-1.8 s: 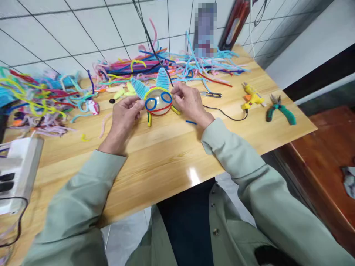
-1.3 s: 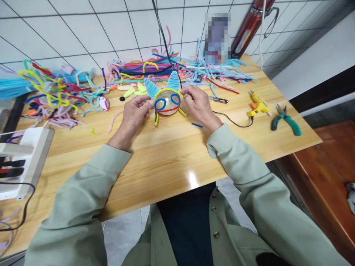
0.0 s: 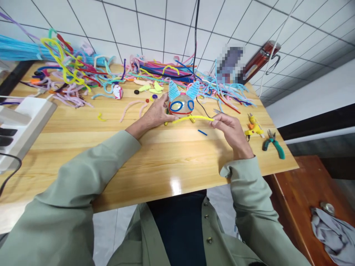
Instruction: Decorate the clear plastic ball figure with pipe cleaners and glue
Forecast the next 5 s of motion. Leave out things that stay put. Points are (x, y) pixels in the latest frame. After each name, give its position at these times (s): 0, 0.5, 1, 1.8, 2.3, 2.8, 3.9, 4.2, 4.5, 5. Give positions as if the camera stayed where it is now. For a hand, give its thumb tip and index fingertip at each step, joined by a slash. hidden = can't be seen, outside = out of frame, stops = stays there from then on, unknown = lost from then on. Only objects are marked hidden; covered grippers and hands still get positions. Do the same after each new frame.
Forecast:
long yellow pipe cleaner: (190, 117) (184, 137) stops
yellow hot glue gun: (255, 128) (255, 128) (253, 124) (222, 114) (210, 125) stops
right hand: (208, 121)/(208, 125) (245, 132)/(241, 135) (249, 125)/(253, 130) (210, 127)/(207, 123) (201, 135)/(201, 134) (200, 134)/(203, 136) (199, 134)/(203, 135) (199, 133)/(205, 136) stops

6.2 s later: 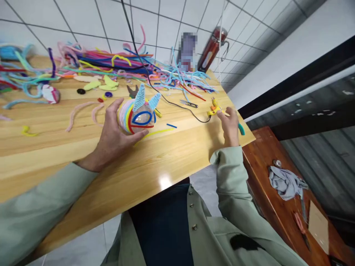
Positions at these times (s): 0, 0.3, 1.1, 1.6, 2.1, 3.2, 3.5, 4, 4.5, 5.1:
long yellow pipe cleaner: (157, 132) (149, 134) (164, 116) (157, 113) (156, 114) (154, 114) (154, 114) (153, 114) (151, 116) (150, 116)
left hand: (148, 133)/(124, 98) (147, 130)/(122, 97) (149, 132)/(138, 103) (150, 134)/(139, 107) (149, 133)/(139, 106) (137, 120)/(139, 107) (139, 122)/(139, 107) (137, 122)/(137, 107) stops

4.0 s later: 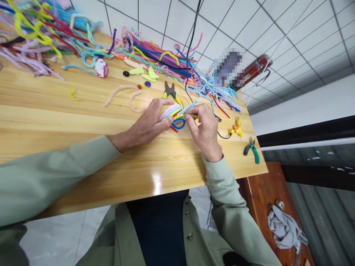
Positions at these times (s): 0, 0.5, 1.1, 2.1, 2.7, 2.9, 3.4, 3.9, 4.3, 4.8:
long yellow pipe cleaner: (183, 115) (180, 116) (179, 116) (177, 118) (179, 117) (178, 117) (176, 118) (172, 118) (177, 114) (176, 116)
left hand: (169, 119)/(173, 105) (169, 119)/(173, 104) (171, 117)/(172, 105) (174, 116)/(170, 104) (171, 117)/(167, 105) (171, 117)/(167, 105) (179, 126)/(172, 100) (174, 118)/(169, 108) (171, 115)/(167, 104) (170, 119)/(168, 105)
right hand: (186, 114)/(185, 116) (190, 116)/(180, 117) (188, 117)/(178, 117) (188, 119)/(177, 118) (190, 117)/(182, 117) (191, 118)/(181, 116) (187, 119)/(178, 117) (185, 122)/(175, 118) (188, 121)/(179, 118) (186, 121)/(175, 118)

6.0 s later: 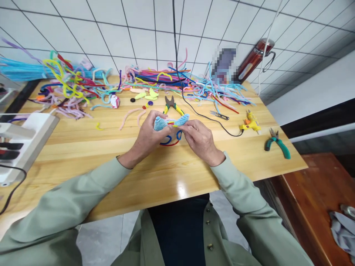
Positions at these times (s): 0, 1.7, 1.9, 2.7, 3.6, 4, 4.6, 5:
left hand: (171, 126)/(165, 120) (163, 119)/(156, 114) unknown
right hand: (185, 130)/(175, 128) (182, 126)/(177, 126) (181, 126)/(179, 128) (177, 131)/(178, 128) (178, 133)/(183, 129) (178, 133)/(186, 129) stops

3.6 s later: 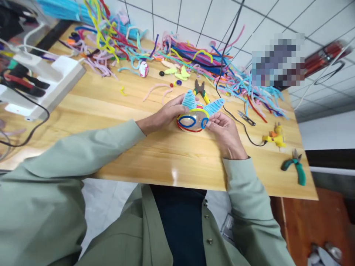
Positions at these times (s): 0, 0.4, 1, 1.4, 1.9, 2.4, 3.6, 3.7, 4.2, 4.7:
long yellow pipe cleaner: (197, 110) (201, 110) (200, 111) (200, 111) (200, 111) (201, 111) (190, 114) stops
right hand: (203, 123)/(208, 120) (203, 123)/(211, 121) (203, 123)/(210, 121) (204, 123)/(211, 121) (204, 124)/(211, 121) (203, 123)/(211, 120) (200, 123)/(203, 122) (200, 123)/(203, 122) stops

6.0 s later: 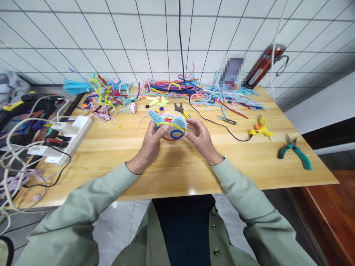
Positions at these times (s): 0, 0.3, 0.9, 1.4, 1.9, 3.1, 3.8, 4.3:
clear plastic ball figure with blue ears: (172, 128) (178, 119) (181, 117) (185, 119) (185, 121) (184, 121) (177, 115) (179, 109)
long yellow pipe cleaner: (169, 124) (172, 119) (177, 119) (183, 117) (182, 118) (178, 117) (177, 111) (188, 115)
left hand: (170, 125)/(167, 117) (178, 120)/(169, 100) (180, 113)/(174, 100) (183, 113)/(180, 113) (184, 113)/(183, 115) (188, 120)/(178, 115) (188, 122)/(171, 103) (189, 123)/(169, 92)
right hand: (181, 133)/(184, 122) (190, 129)/(192, 115) (192, 127)/(196, 113) (191, 126)/(196, 115) (190, 126)/(196, 116) (190, 124)/(195, 116) (189, 128)/(193, 121) (187, 128)/(192, 127)

